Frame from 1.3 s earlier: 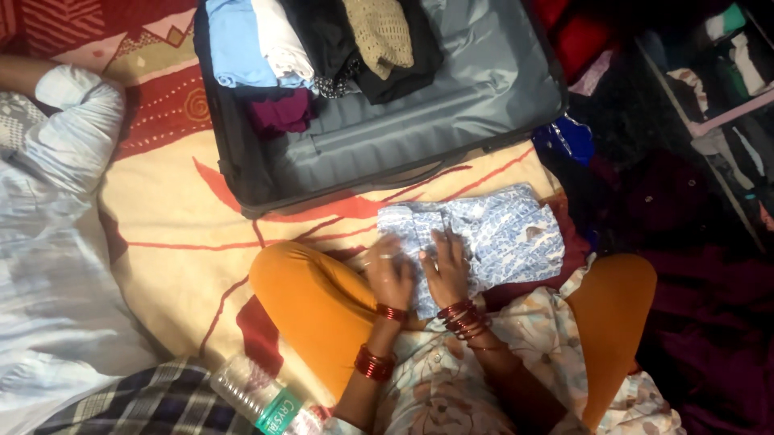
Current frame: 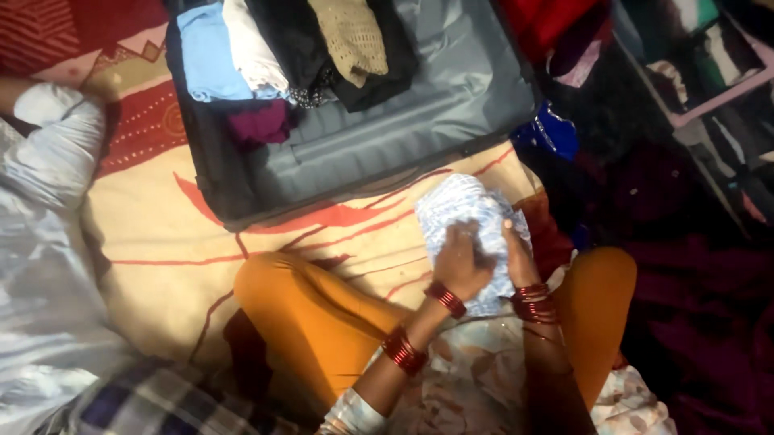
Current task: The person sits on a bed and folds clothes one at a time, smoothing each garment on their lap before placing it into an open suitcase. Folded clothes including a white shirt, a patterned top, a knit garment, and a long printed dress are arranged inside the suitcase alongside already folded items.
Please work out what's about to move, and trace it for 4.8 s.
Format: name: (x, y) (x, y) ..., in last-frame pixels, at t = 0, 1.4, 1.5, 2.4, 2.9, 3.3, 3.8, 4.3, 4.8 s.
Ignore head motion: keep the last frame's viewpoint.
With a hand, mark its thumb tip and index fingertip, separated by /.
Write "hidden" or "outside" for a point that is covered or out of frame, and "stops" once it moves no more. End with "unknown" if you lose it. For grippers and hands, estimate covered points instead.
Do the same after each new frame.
blue and white patterned top: (472, 239) (485, 248) (483, 247) (429, 159) outside (337, 12) outside (424, 12) (410, 15)
left hand: (494, 258)/(477, 224) (411, 248)/(399, 239) (418, 247)/(408, 235) (405, 181)/(360, 126) outside (325, 27)/(298, 5) outside (425, 28)/(388, 9) (407, 37)/(377, 9)
right hand: (504, 220)/(492, 222) (512, 236)/(505, 230) (514, 234)/(507, 225) (467, 147)/(467, 131) outside outside outside outside outside

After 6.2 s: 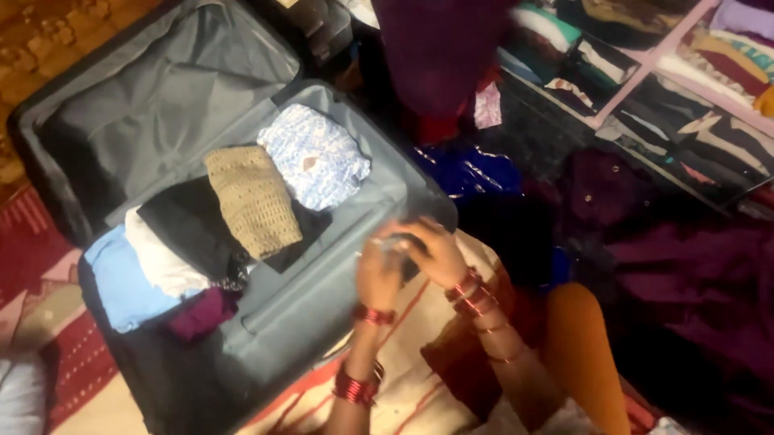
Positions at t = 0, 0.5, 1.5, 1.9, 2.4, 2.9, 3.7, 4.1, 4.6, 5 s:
black garment: (502, 236) (502, 236) (531, 226) (530, 227) (527, 218) (526, 227) (575, 208) (563, 226) (494, 314) (491, 312)
navy sequined garment: hidden hidden hidden hidden hidden hidden (523, 222) (462, 275) (391, 338) (385, 354)
left hand: (394, 250)/(392, 229) (479, 299)/(488, 281) (519, 217)/(507, 202) (517, 219)/(477, 208) (535, 214)/(522, 224) (512, 238)/(501, 240) (525, 264)/(525, 245) (452, 356)/(441, 307) (409, 407)/(409, 400) (477, 377)/(470, 360)
right hand: (405, 244)/(400, 229) (490, 285)/(484, 269) (541, 239)/(543, 233) (536, 233)/(549, 240) (499, 234)/(499, 226) (507, 233)/(505, 230) (557, 246)/(545, 233) (501, 362)/(488, 344) (433, 401)/(432, 389) (418, 432)/(409, 408)

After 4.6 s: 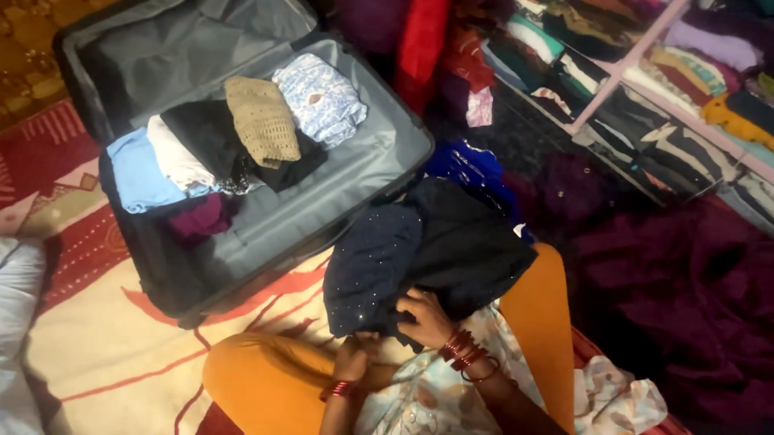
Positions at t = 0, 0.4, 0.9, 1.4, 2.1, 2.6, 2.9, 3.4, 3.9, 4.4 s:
black garment: (466, 251) (462, 247) (443, 262) (452, 252) (433, 257) (431, 259) (436, 255) (449, 269) (456, 275) (480, 240)
navy sequined garment: (369, 268) (362, 278) (343, 273) (351, 282) stops
left hand: (378, 331)/(379, 329) (443, 285)/(438, 268) (348, 295)/(329, 276) (428, 255)/(430, 244) (477, 254)/(461, 256) (490, 270)/(486, 243) (471, 264)/(480, 245) (481, 248)/(480, 234) (502, 227)/(464, 211) (482, 176)/(432, 162)
right hand: (401, 324)/(401, 312) (384, 350)/(378, 329) (388, 344)/(392, 341) (487, 244)/(485, 241) (480, 271)/(481, 265) (483, 242)/(491, 225) (490, 248)/(490, 239) (488, 251)/(486, 240) (500, 225)/(490, 207) (573, 215)/(590, 189)

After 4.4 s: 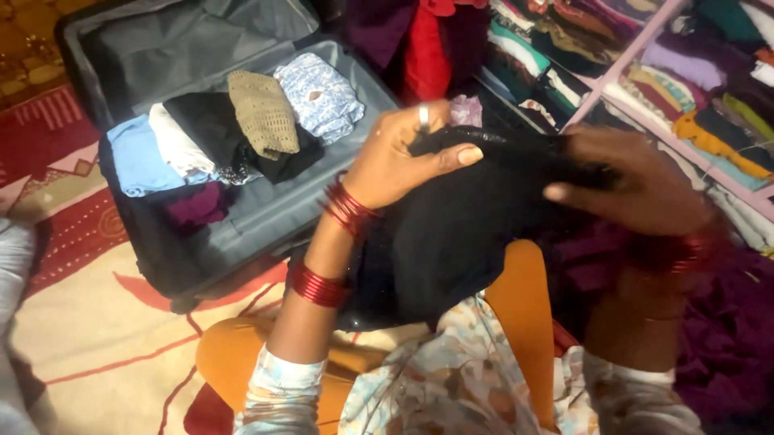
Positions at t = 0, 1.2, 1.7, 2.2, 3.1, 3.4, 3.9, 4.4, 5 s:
black garment: (472, 217) (567, 196) (531, 201) (578, 59) (440, 283) (448, 281) (449, 274) (450, 279) (456, 301)
left hand: (476, 156)/(430, 144) (468, 215)/(466, 185) (429, 202)/(423, 183) (372, 44)/(372, 34) (346, 368)/(342, 353) (384, 329)/(391, 318) (491, 348)/(503, 334) (448, 335)/(458, 331) (383, 252)/(378, 232)
right hand: (555, 197)/(569, 174) (712, 137)/(735, 138) (689, 133)/(701, 117) (675, 120)/(673, 73) (498, 388)/(465, 366) (491, 390)/(460, 374) (486, 395)/(470, 384) (482, 394)/(471, 381) (519, 420)/(509, 412)

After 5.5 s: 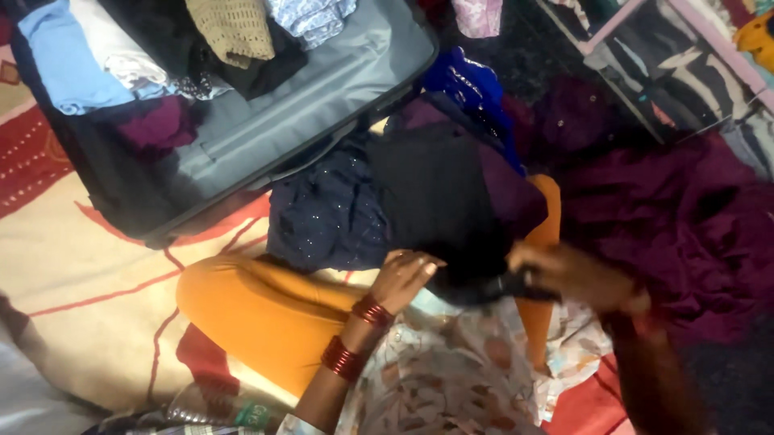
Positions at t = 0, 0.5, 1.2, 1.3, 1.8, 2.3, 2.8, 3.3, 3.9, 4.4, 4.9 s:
black garment: (441, 217) (437, 183) (432, 189) (431, 191) (433, 197) (451, 184) (437, 176) (430, 181) (412, 196) (399, 197) (402, 204)
left hand: (430, 265)/(437, 264) (414, 211)/(393, 211) (405, 254)/(409, 206) (391, 258)/(406, 208) (381, 235)/(413, 210) (401, 178)/(391, 182) (389, 163)/(379, 180) (388, 172)/(373, 166) (410, 206)/(398, 200) (386, 183)/(375, 177) (364, 177)/(368, 170)
right hand: (524, 281)/(518, 279) (425, 124)/(418, 116) (461, 237)/(443, 212) (461, 237)/(445, 214) (460, 242)/(450, 226) (467, 145)/(451, 152) (463, 170)/(466, 138) (407, 218)/(397, 175) (415, 170)/(419, 150) (407, 207)/(389, 184) (407, 212)/(405, 156)

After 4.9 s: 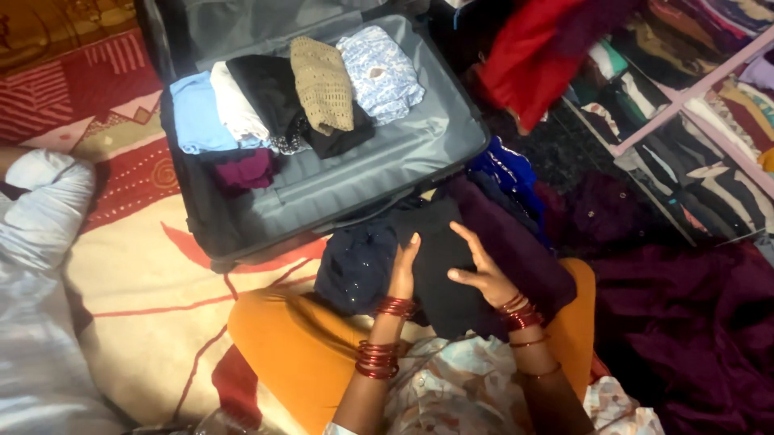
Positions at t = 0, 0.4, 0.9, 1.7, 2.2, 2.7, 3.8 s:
black garment: (444, 268) (435, 279) (427, 262) (421, 264) (419, 263) (421, 265) (379, 272)
left hand: (412, 239)/(413, 234) (411, 256)/(417, 246) (419, 235)/(407, 228) (413, 234)/(391, 232) (407, 232)/(394, 229) (410, 236)/(387, 225) (374, 286)/(360, 248)
right hand: (450, 275)/(453, 226) (443, 284)/(448, 236) (433, 266)/(442, 224) (425, 259)/(428, 228) (425, 262)/(424, 231) (426, 260)/(425, 230) (388, 285)/(386, 244)

